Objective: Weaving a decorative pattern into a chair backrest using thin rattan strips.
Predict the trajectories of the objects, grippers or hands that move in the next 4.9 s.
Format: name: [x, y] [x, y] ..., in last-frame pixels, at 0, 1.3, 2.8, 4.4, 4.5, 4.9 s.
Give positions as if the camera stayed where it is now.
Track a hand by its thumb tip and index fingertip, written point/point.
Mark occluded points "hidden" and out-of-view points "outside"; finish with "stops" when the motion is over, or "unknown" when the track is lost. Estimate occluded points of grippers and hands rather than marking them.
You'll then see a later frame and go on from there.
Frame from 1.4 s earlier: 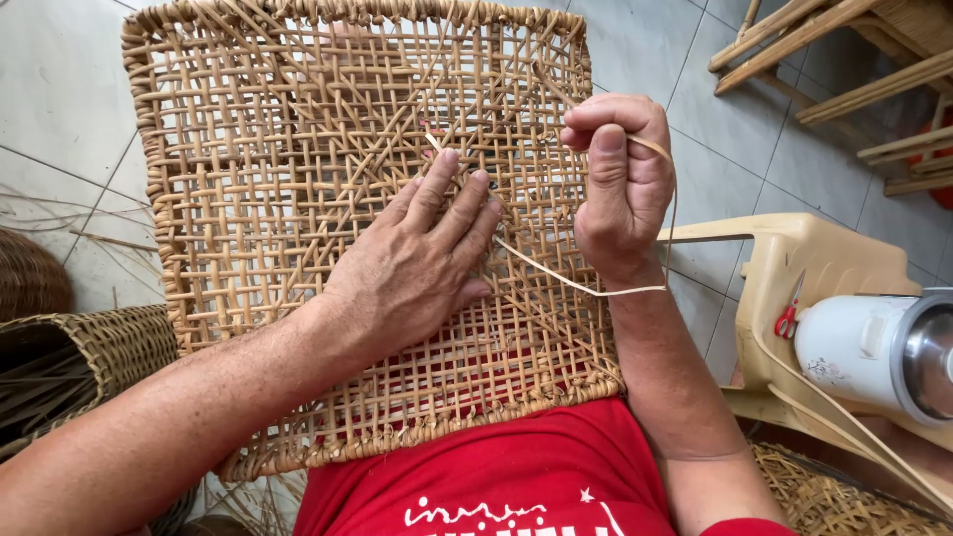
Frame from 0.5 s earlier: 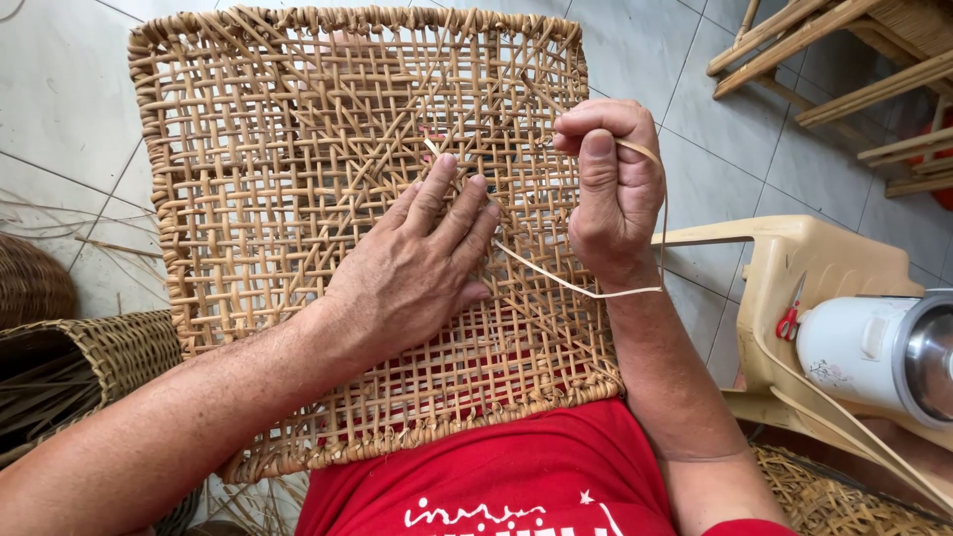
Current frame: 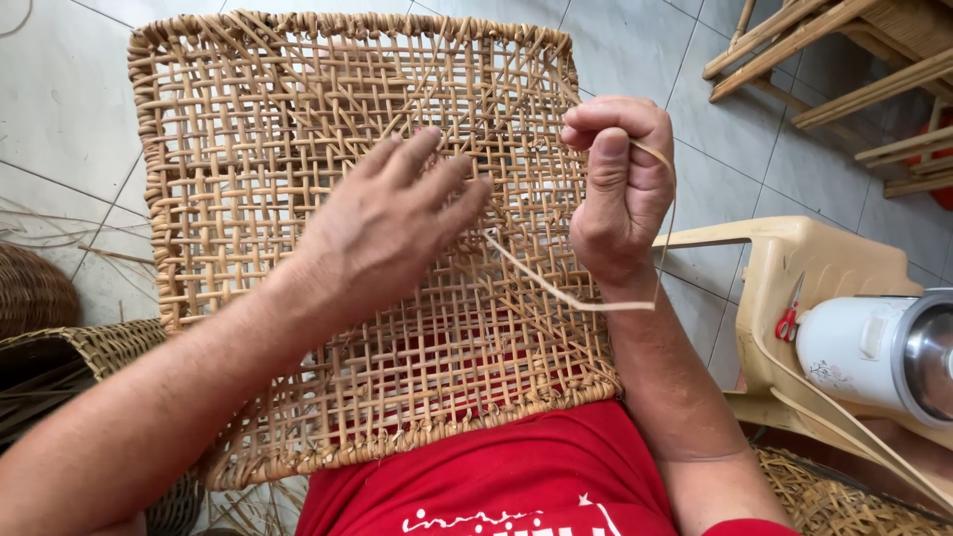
woven rattan chair backrest: [375, 241] [401, 231] [393, 233] [383, 226] stops
thin rattan strip: [649, 305] [275, 19] [670, 92] [715, 118] [726, 146] [679, 226]
left hand: [428, 237]/[486, 181] [380, 59]/[347, 54] [508, 89]/[471, 115] [491, 83]/[472, 89] [471, 90]/[448, 99] [471, 256]/[498, 219]
right hand: [614, 136]/[575, 122] [468, 180]/[446, 154] [816, 68]/[839, 56] unknown

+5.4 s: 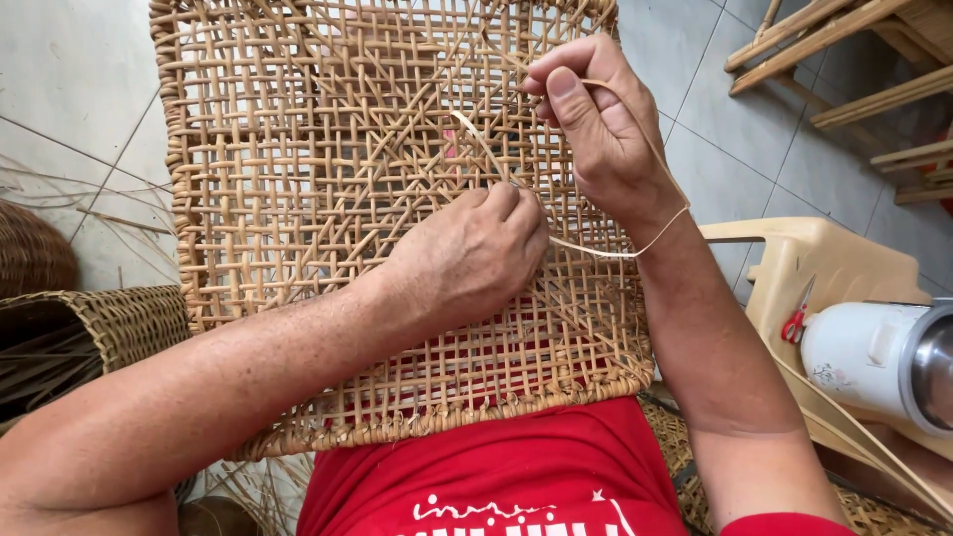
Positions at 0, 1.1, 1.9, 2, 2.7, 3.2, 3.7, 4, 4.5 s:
woven rattan chair backrest: [408, 205] [396, 209] [400, 203] [399, 202] [389, 207] [391, 202] [390, 198] [390, 202] [393, 206]
thin rattan strip: [685, 208] [666, 234] [669, 243] [655, 258] [653, 215] stops
left hand: [531, 243]/[523, 238] [539, 246]/[543, 232] [542, 248]/[540, 243] [543, 249]/[543, 245] [526, 239]/[548, 193] [521, 249]/[555, 210] [524, 255]/[556, 213] [522, 252]/[546, 217] [525, 257]/[553, 214]
right hand: [552, 75]/[534, 74] [546, 102]/[514, 102] [544, 93]/[513, 91] [534, 103]/[499, 106] [539, 48]/[497, 70] [532, 60]/[498, 67] [534, 65]/[505, 65] [519, 77]/[488, 75] [528, 75]/[499, 64]

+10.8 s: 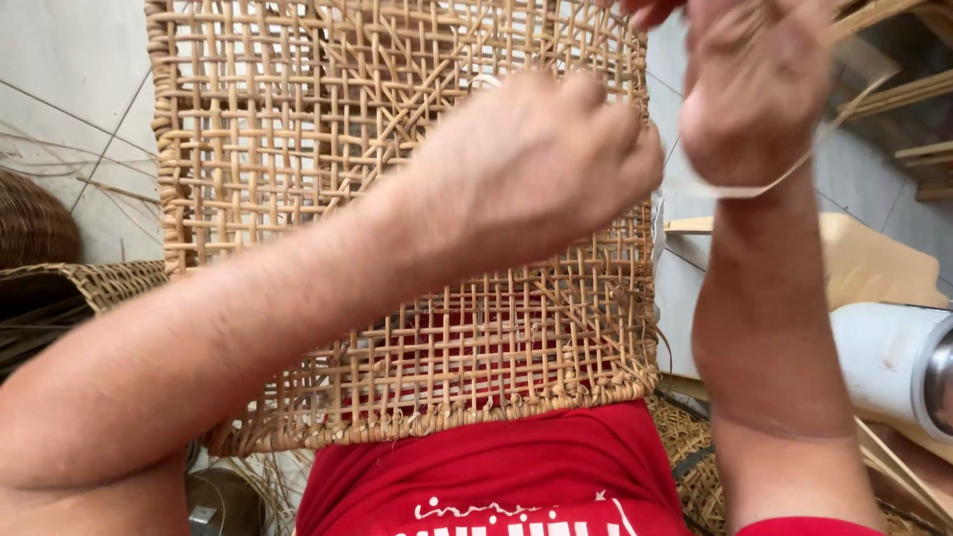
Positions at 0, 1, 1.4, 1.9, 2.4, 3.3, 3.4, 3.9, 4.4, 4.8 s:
thin rattan strip: [789, 173] [683, 214] [673, 196] [667, 196] [666, 202] [756, 137] [790, 102] [440, 76] [434, 74] [445, 78]
left hand: [623, 157]/[613, 157] [567, 286]/[605, 216] [570, 286]/[596, 224] [560, 294]/[595, 230] [562, 298]/[595, 230] [530, 206]/[558, 173] [518, 103]/[535, 91] [433, 36]/[422, 25] [408, 23]/[398, 28] [401, 28]/[396, 24]
right hand: [721, 23]/outside [619, 34]/[576, 27] [598, 48]/[558, 59] [606, 48]/[567, 61] [595, 52]/[557, 66] [631, 13]/[581, 23] [631, 15]/[580, 23] [527, 73]/[533, 28] [545, 68]/[530, 50] [513, 120]/[485, 102]

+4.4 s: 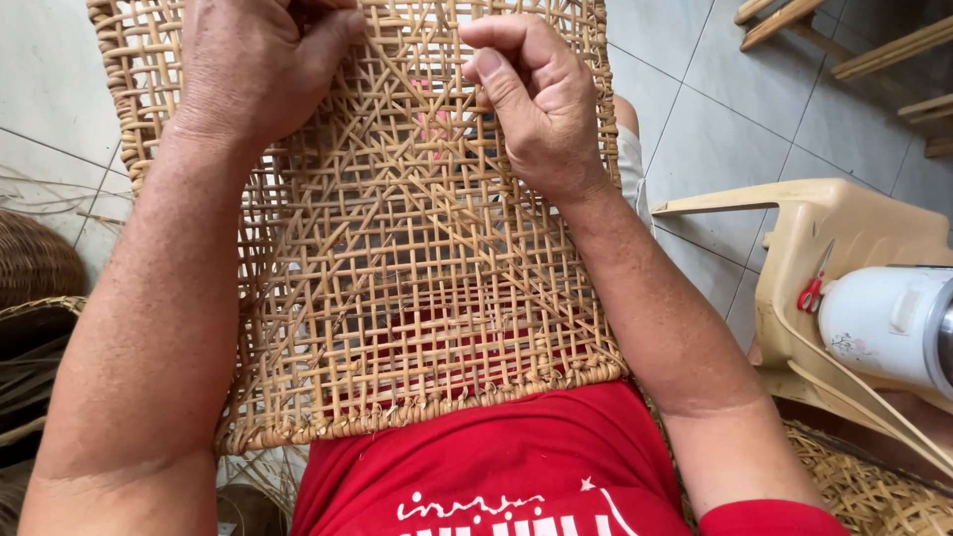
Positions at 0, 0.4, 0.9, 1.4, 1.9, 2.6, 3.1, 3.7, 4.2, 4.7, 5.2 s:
woven rattan chair backrest: [384, 197] [385, 195] [386, 196] [385, 193] [384, 194] [384, 195] [369, 195] [369, 196] [367, 199] [357, 206] [356, 200]
thin rattan strip: [387, 67] [392, 72] [391, 74] [387, 63] [382, 58] [386, 53] [626, 108] [648, 144] [667, 181] [650, 200] [658, 196]
left hand: [354, 17]/[345, 24] [346, 24]/[339, 21] [350, 29]/[340, 23] outside/[309, 27] outside/[254, 39] outside [476, 159]/[500, 115] [471, 227]/[501, 170] [454, 204]/[492, 102] [495, 269]/[500, 156] [500, 270]/[500, 174]
right hand: [481, 53]/[464, 37] [462, 108]/[429, 94] [454, 102]/[429, 99] [453, 112]/[429, 103] [508, 70]/[475, 62] [515, 52]/[486, 41] [525, 10]/outside [499, 28]/outside [557, 8]/[521, 11] [566, 12]/[532, 2] [525, 35]/[493, 9]

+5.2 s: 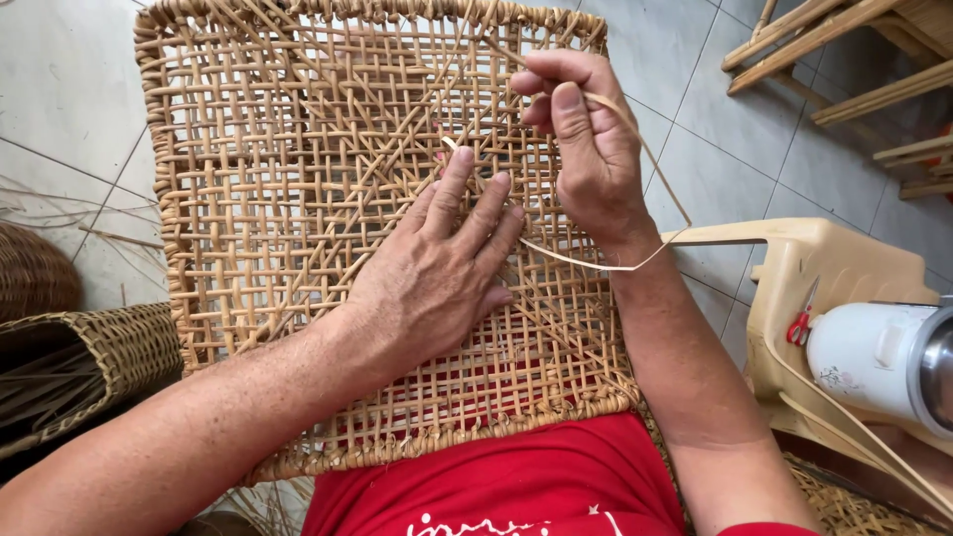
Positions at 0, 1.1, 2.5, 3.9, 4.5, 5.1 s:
woven rattan chair backrest: [387, 231] [385, 228] [384, 230] [384, 229] [389, 227] [409, 226]
thin rattan strip: [679, 234] [677, 225] [683, 217] [679, 219] [683, 227] outside
left hand: [522, 300]/[524, 210] [518, 303]/[528, 216] [518, 299]/[528, 219] [519, 299]/[527, 219] [527, 301]/[529, 217] [393, 26]/[361, 16]
right hand: [559, 89]/[529, 65] [555, 97]/[521, 83] [563, 93]/[532, 79] [550, 99]/[516, 85] [560, 97]/[530, 79] [475, 154]/[462, 100]

